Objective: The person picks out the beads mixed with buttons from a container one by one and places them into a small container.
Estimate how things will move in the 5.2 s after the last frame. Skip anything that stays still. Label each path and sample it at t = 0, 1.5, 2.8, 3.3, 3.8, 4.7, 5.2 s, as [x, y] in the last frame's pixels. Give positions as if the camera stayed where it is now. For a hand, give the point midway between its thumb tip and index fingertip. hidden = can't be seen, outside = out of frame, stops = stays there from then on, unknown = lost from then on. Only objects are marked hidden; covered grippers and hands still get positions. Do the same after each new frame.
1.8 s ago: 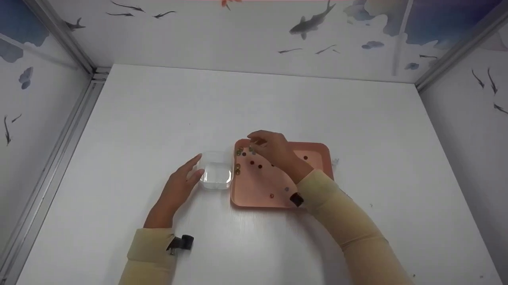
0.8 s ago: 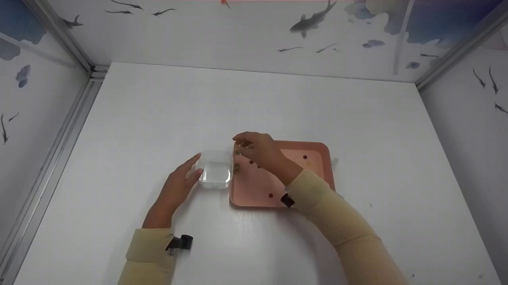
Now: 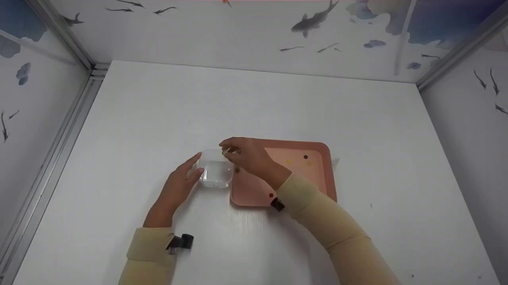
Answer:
green glass bead: [225, 153] [214, 161] [217, 179] stops
right hand: [226, 152] [216, 161] [217, 158] [219, 157] [227, 150] [246, 137] [254, 134]

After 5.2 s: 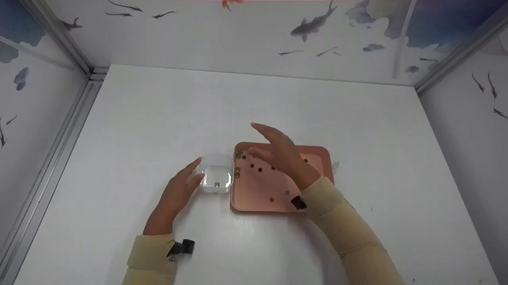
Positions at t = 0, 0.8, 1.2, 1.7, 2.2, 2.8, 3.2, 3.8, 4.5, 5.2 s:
right hand: [254, 139] [259, 141] [257, 146] [258, 149] stops

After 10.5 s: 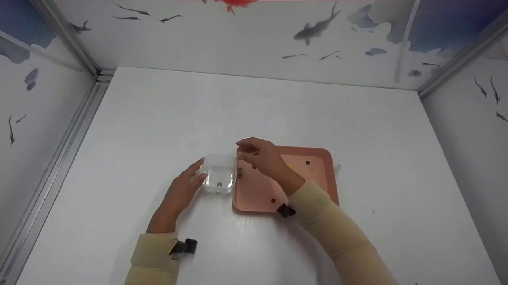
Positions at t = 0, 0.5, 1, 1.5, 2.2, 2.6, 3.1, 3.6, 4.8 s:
yellow-green glass bead: [240, 153] [233, 156] [226, 160] [222, 164] [219, 166] [218, 168] [218, 172] [207, 182] [207, 182]
right hand: [242, 151] [237, 154] [229, 158] [224, 163] [222, 164] [221, 165] [221, 171] [220, 173] [224, 165]

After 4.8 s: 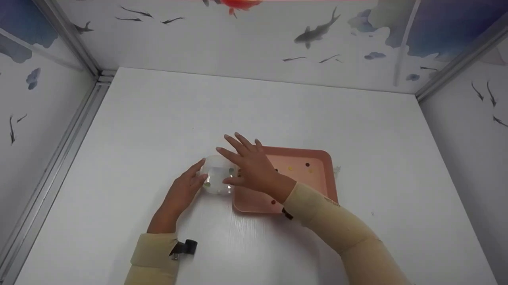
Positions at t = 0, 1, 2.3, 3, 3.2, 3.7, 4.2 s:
right hand: [225, 166] [236, 156] [252, 142] [256, 139] [256, 139] [256, 141] [257, 143]

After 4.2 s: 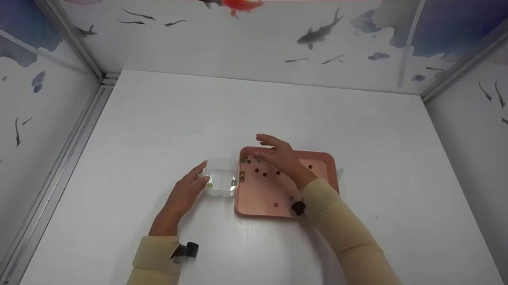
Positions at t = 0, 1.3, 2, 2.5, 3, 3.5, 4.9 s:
right hand: [259, 145] [259, 153] [257, 156] stops

